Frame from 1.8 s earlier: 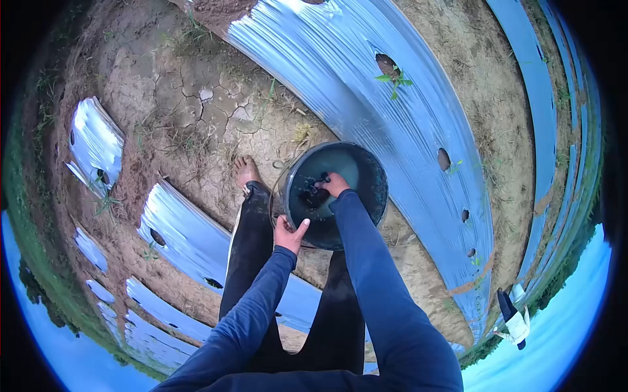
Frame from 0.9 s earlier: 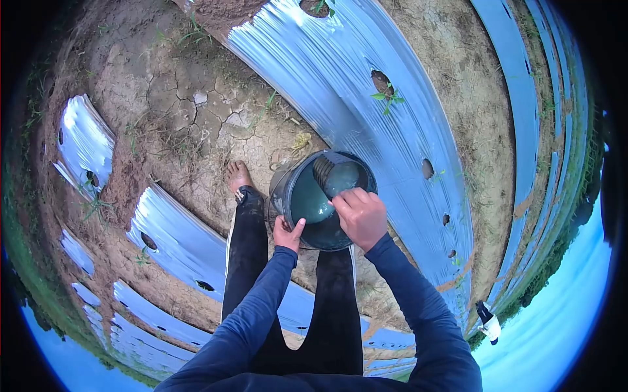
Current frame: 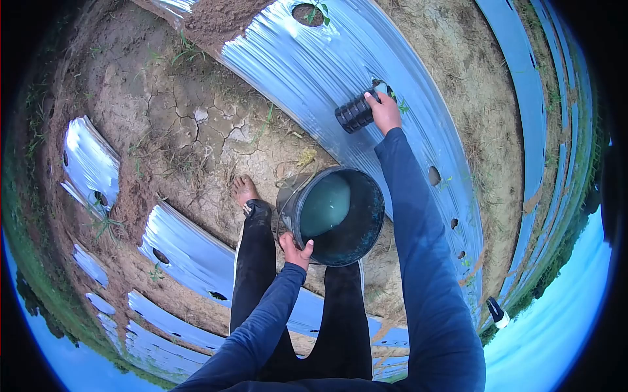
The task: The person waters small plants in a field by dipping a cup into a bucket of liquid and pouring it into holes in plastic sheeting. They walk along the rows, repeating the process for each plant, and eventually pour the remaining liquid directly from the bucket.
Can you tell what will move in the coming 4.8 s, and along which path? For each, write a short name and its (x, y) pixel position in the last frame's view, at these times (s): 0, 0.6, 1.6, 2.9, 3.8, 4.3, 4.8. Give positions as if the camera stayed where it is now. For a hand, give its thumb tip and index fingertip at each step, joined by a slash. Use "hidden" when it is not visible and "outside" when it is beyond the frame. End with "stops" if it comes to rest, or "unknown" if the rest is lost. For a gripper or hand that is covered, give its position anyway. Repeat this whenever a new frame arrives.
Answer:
black plastic bucket: (334, 216) (329, 215) (199, 173) (80, 16) hidden hidden (65, 47)
black ribbed cup: (357, 112) (333, 69) (235, 12) outside hidden hidden (56, 56)
left hand: (314, 241)/(294, 233) (312, 239)/(300, 237) (191, 223)/(184, 221) unknown
right hand: (367, 95)/(372, 97) (319, 57)/(333, 58) (226, 18)/(252, 10) unknown

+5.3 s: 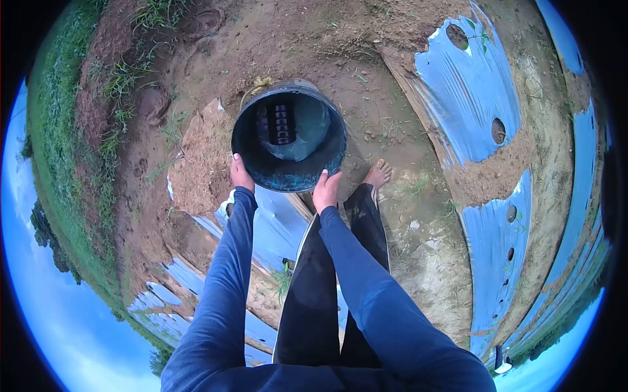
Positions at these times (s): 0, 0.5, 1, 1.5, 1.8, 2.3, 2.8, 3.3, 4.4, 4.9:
black plastic bucket: (289, 137) (294, 139) (276, 158) (418, 214) (517, 246) (552, 192) (550, 79) hidden hidden hidden
black ribbed cup: (282, 122) (277, 120) (254, 137) (410, 208) (524, 234) (554, 162) hidden hidden hidden hidden
left hand: (235, 154)/(243, 150) (226, 178)/(248, 174) (247, 280)/(257, 268) (157, 302)/(163, 297) (106, 126)/(119, 125) unknown
right hand: (327, 170)/(332, 169) (311, 182)/(312, 184) (304, 166)/(302, 177) (440, 212)/(410, 219) (541, 259)/(503, 252) (546, 304)/(516, 279) (582, 144)/(539, 83) unknown

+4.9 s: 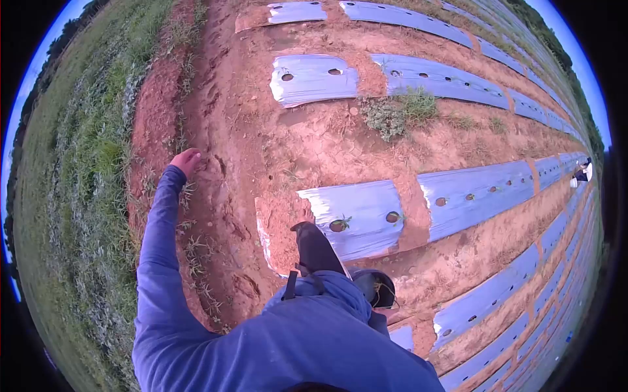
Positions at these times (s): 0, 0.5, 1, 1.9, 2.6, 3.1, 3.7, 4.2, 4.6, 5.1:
black plastic bucket: (372, 289) (340, 206) (319, 124) (277, 28) (283, 16) (284, 11) outside outside stops
black ribbed cup: hidden (330, 210) (301, 116) (272, 29) (279, 16) (290, 2) outside stops
left hand: (199, 156)/(199, 153) (209, 119)/(211, 120) (159, 132)/(161, 130) (192, 27)/(192, 31) outside outside outside outside stops
right hand: (401, 285)/(384, 291) (376, 218)/(357, 226) (336, 120)/(327, 136) (294, 24)/(287, 33) (290, 12)/(285, 22) (289, 8)/(282, 16) outside outside outside (282, 2)/(280, 5)

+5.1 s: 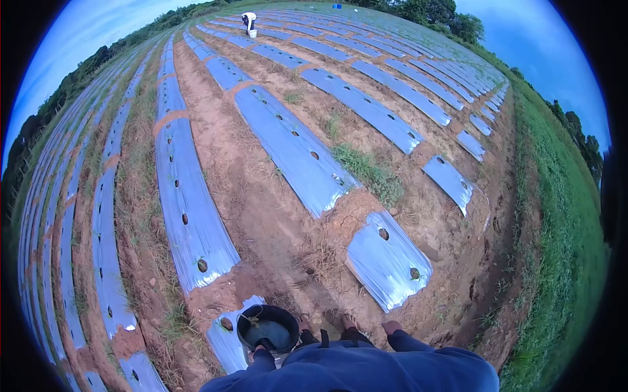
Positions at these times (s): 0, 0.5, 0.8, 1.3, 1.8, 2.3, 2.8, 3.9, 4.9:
black plastic bucket: (268, 330) (303, 318) (338, 304) (370, 311) (360, 309) (346, 297) (342, 281) (352, 278) (307, 225)
black ribbed cup: (284, 329) (295, 326) (316, 314) (347, 319) (336, 321) (339, 294) (385, 278) (410, 271) (354, 227)
left hand: (262, 346)/(252, 347) (286, 333)/(279, 332) (316, 327)/(306, 324) (359, 317)/(347, 308) (346, 318)/(335, 312) (328, 301)/(320, 299) (327, 285)/(321, 284) (339, 278)/(335, 276) (289, 231)/(286, 232)
right hand: (379, 326)/(383, 325) (324, 325)/(322, 320) (323, 320)/(318, 303) (342, 321)/(347, 315) (330, 320)/(330, 316) (337, 306)/(336, 305) (380, 285)/(380, 285) (408, 270)/(409, 272) (352, 230)/(356, 232)

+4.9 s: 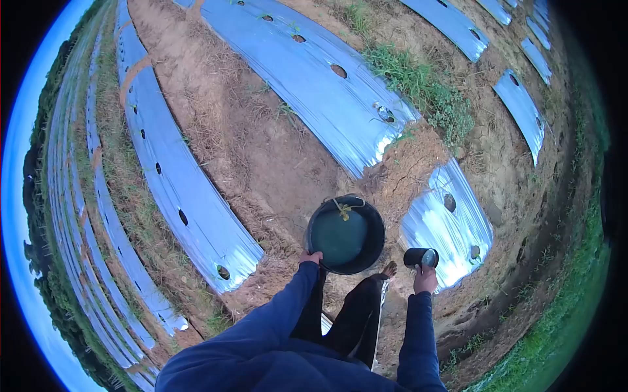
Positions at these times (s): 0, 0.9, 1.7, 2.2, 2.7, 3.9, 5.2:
black plastic bucket: (345, 234) (197, 114) (212, 53) (211, 52) (212, 47) (200, 35) (178, 25)
black ribbed cup: (421, 259) (299, 92) (280, 32) (286, 33) (265, 13) (220, 13) outside
left hand: (320, 254)/(314, 250) (185, 130)/(185, 132) (195, 63)/(194, 65) (193, 58)/(192, 60) (195, 52)/(193, 55) (186, 43)/(185, 45) (165, 28)/(164, 30)
right hand: (418, 265)/(422, 266) (297, 100)/(299, 99) (277, 33)/(280, 34) (282, 33)/(285, 35) (261, 15)/(264, 16) (218, 13)/(219, 14) outside/(228, 0)

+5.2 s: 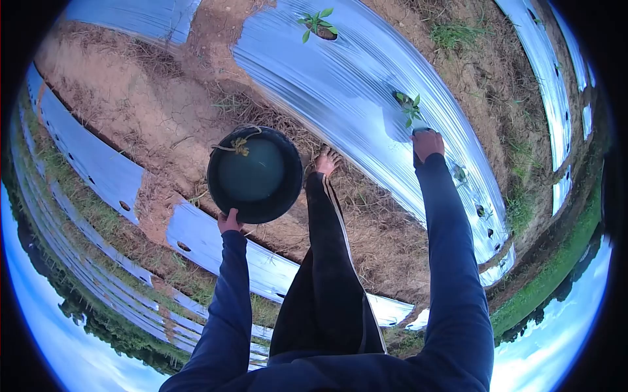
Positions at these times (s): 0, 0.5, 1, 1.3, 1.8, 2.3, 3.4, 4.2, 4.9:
black plastic bucket: (254, 174) (244, 175) (243, 172) (244, 171) (238, 170) (126, 157) (93, 67) (97, 75) (64, 64)
black ribbed cup: (422, 140) (411, 91) (352, 65) (343, 64) (232, 159) hidden (84, 33) (151, 3) (75, 31)
left hand: (234, 208)/(231, 208) (216, 201)/(219, 203) (214, 200)/(218, 205) (216, 199)/(220, 205) (218, 200)/(216, 202) (117, 184)/(119, 179) (79, 88)/(79, 90) (79, 94)/(79, 94) (56, 80)/(58, 82)
right hand: (412, 137)/(419, 142) (400, 93)/(411, 97) (333, 52)/(345, 50) (322, 52)/(336, 48) (228, 154)/(241, 144) (182, 146)/(190, 138) (78, 46)/(80, 44) (146, 7)/(152, 5) (71, 35)/(76, 31)

